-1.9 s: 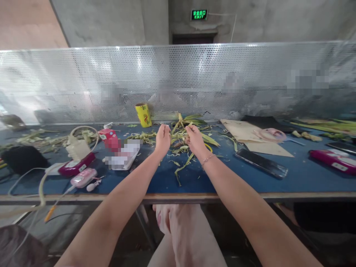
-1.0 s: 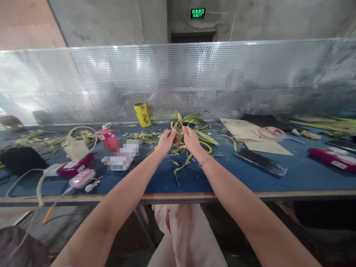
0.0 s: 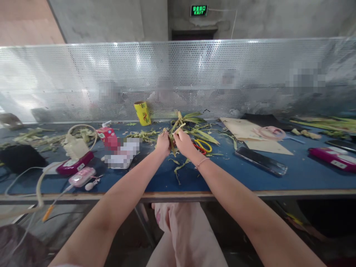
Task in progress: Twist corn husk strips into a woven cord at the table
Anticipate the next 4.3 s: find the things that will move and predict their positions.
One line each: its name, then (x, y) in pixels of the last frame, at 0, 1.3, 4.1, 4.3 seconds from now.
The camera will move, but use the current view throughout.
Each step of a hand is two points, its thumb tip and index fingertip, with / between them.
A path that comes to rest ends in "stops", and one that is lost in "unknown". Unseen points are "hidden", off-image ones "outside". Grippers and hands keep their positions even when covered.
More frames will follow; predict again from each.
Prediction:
right hand: (174, 134)/(175, 137) (177, 129)/(181, 132) (174, 131)/(177, 134) (176, 130)/(180, 134)

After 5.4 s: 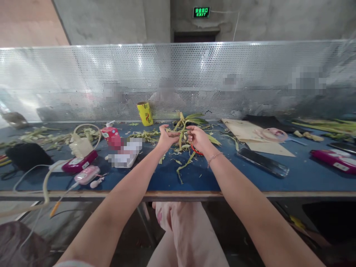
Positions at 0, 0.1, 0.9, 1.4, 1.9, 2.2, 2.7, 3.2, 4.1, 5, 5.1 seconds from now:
left hand: (181, 137)/(170, 126) (182, 137)/(171, 125) (182, 137)/(181, 136) (183, 136)/(181, 138) (180, 133)/(177, 137) (180, 133)/(175, 136) (173, 134)/(172, 137) (177, 139)/(177, 141) (176, 135)/(173, 139) (183, 133)/(182, 136) (180, 130)/(180, 136)
right hand: (190, 135)/(189, 128) (190, 136)/(188, 128) (185, 134)/(183, 132) (182, 133)/(182, 131) (180, 136)/(180, 132) (178, 138)/(178, 132) (180, 137)/(178, 134) (183, 136)/(178, 133) (183, 136)/(182, 137) (180, 135)/(181, 134) (180, 134)/(181, 133)

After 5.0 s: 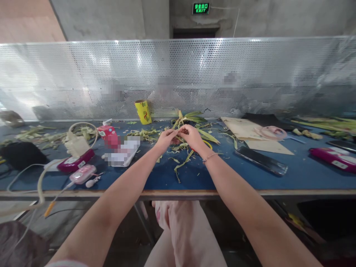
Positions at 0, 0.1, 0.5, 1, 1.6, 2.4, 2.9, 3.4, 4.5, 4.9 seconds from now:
left hand: (180, 132)/(179, 135) (178, 129)/(177, 134) (180, 131)/(178, 135) (180, 131)/(177, 136) (179, 130)/(177, 135) (180, 133)/(177, 134) (181, 134)/(178, 134) (181, 133)/(177, 134) (176, 131)/(169, 133) (178, 132)/(175, 133)
right hand: (177, 133)/(179, 133) (178, 132)/(179, 132) (182, 127)/(178, 128) (181, 126)/(185, 134) (182, 134)/(187, 137) (181, 128)/(181, 134) (183, 126)/(180, 133) (184, 126)/(183, 133) (171, 134)/(174, 138) (181, 125)/(183, 130)

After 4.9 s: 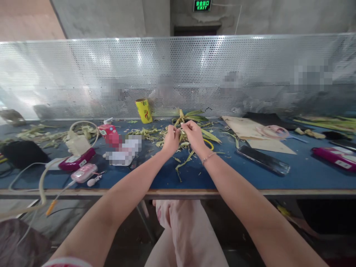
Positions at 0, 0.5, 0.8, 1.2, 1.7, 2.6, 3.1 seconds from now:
pale green corn husk strips: (179, 131) (179, 131) (177, 131) (184, 130) (181, 131) (188, 132) (185, 132)
left hand: (180, 131)/(176, 132) (175, 125)/(171, 129) (169, 123)/(167, 127) (184, 129)/(182, 133) (184, 130)/(176, 132) (188, 137)/(180, 131) (185, 130)/(182, 137)
right hand: (182, 123)/(184, 129) (183, 123)/(186, 127) (181, 123)/(186, 129) (186, 121)/(187, 127) (183, 125)/(185, 132) (194, 119)/(192, 124) (190, 121)/(189, 127)

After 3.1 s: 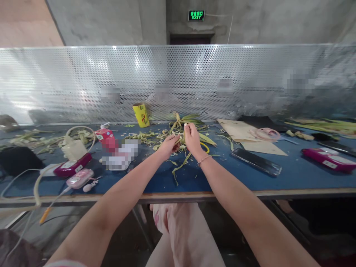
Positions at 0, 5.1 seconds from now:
pale green corn husk strips: (182, 136) (173, 132)
right hand: (187, 125)/(186, 131) (174, 128)/(180, 132)

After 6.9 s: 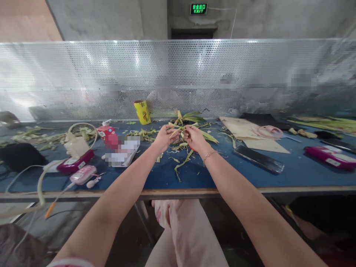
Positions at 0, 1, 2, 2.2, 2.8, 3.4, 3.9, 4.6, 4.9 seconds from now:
left hand: (179, 132)/(173, 128) (177, 132)/(174, 133) (176, 136)/(176, 134) (176, 136)/(176, 134) (177, 134)/(174, 135) (179, 137)/(177, 137) (178, 130)/(177, 135) (180, 134)/(178, 140) (181, 135)/(178, 142)
right hand: (184, 125)/(187, 128) (179, 130)/(180, 128) (179, 133)/(176, 129) (179, 133)/(178, 133) (179, 131)/(180, 134) (178, 132)/(181, 128) (178, 132)/(180, 131) (181, 129)/(182, 131) (181, 127)/(179, 131)

